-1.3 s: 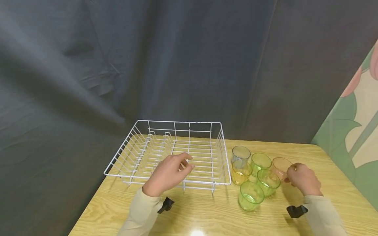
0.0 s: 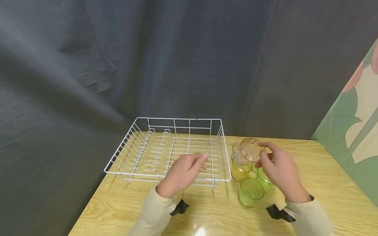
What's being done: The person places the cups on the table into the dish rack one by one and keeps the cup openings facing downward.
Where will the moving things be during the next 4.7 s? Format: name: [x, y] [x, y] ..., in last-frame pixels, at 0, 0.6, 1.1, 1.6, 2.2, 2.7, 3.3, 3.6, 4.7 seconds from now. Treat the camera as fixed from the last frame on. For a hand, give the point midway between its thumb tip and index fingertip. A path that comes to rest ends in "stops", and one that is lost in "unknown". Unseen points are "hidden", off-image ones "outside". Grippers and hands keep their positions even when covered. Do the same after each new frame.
pink translucent cup: [251, 151] [221, 161] [215, 162] [214, 163] [214, 161] [213, 161] [212, 165] [213, 166] hidden
right hand: [265, 146] [233, 156] [227, 158] [227, 155] [227, 153] [224, 156] [223, 157] [221, 160] unknown

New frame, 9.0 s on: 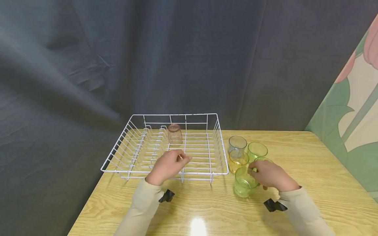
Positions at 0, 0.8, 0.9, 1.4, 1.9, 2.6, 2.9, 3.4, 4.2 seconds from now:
green translucent cup: [246, 182] [238, 156] [233, 158] [216, 164] [215, 164] [211, 163] [209, 162] [211, 164] [208, 163]
left hand: [194, 160] [206, 163] [209, 163] [209, 166] [208, 165] [207, 163] [207, 165] [211, 165] [211, 161]
right hand: [252, 172] [250, 151] [245, 152] [229, 159] [226, 152] [222, 156] [220, 158] [219, 160] [216, 160]

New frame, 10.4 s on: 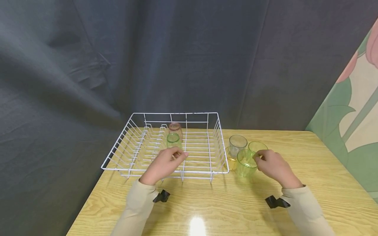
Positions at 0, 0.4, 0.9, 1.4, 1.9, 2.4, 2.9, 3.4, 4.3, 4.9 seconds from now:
green translucent cup: [247, 163] [247, 157] [247, 152] [230, 156] [219, 156] [216, 157] [216, 157] [211, 156] [212, 167] [212, 168]
left hand: [192, 155] [199, 158] [204, 162] [210, 164] [210, 161] [208, 161] [209, 163] [206, 161] [213, 163] [214, 161]
right hand: [259, 158] [258, 151] [256, 146] [239, 150] [229, 153] [227, 151] [227, 151] [222, 157] [222, 159] [220, 164]

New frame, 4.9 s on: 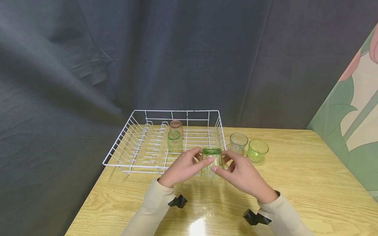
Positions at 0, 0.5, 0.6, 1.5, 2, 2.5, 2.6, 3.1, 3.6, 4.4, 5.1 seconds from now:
green translucent cup: [212, 163] [211, 164] [211, 164] [185, 148] [172, 153] [172, 155] [172, 155] [172, 155] [173, 155] [171, 153] [170, 150]
left hand: [214, 159] [217, 159] [218, 159] [190, 143] [176, 153] [176, 156] [176, 156] [176, 155] [175, 151] [188, 148] [199, 158]
right hand: [220, 162] [218, 166] [217, 166] [220, 160] [220, 160] [220, 160] [221, 159] [221, 159] [226, 158] [248, 151] [245, 153]

